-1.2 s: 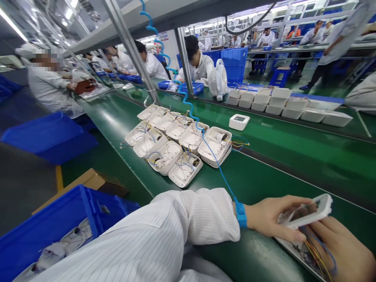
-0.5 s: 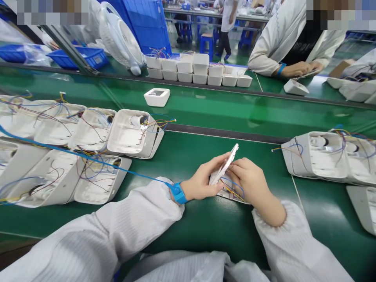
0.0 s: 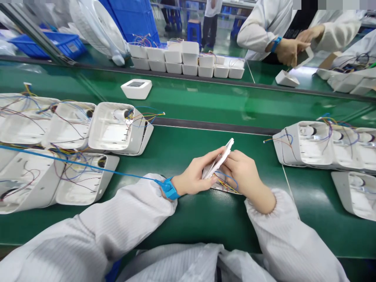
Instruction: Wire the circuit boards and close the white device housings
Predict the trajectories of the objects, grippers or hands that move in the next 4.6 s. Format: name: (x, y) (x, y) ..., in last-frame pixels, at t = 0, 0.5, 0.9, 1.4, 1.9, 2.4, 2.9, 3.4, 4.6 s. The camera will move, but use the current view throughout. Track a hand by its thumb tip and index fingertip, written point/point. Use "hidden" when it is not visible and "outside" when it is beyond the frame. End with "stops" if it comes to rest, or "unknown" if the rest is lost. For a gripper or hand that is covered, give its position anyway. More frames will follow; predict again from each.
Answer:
white front cover with display screen: (219, 160) (221, 159) (215, 157) (218, 160) (218, 160) (218, 159) (217, 159) (220, 160) (228, 176)
left hand: (220, 183)/(227, 150) (219, 183)/(227, 149) (219, 184)/(219, 145) (220, 185)/(220, 147) (221, 185)/(222, 149) (221, 183)/(223, 148) (221, 183)/(223, 149) (223, 185)/(223, 149) (222, 202)/(234, 167)
right hand: (220, 164)/(218, 165) (221, 162)/(222, 166) (229, 158)/(227, 152) (232, 161)/(228, 163) (233, 160)/(230, 164) (228, 165)/(226, 162) (230, 170)/(227, 174) (224, 167)/(221, 168) (229, 148)/(226, 149)

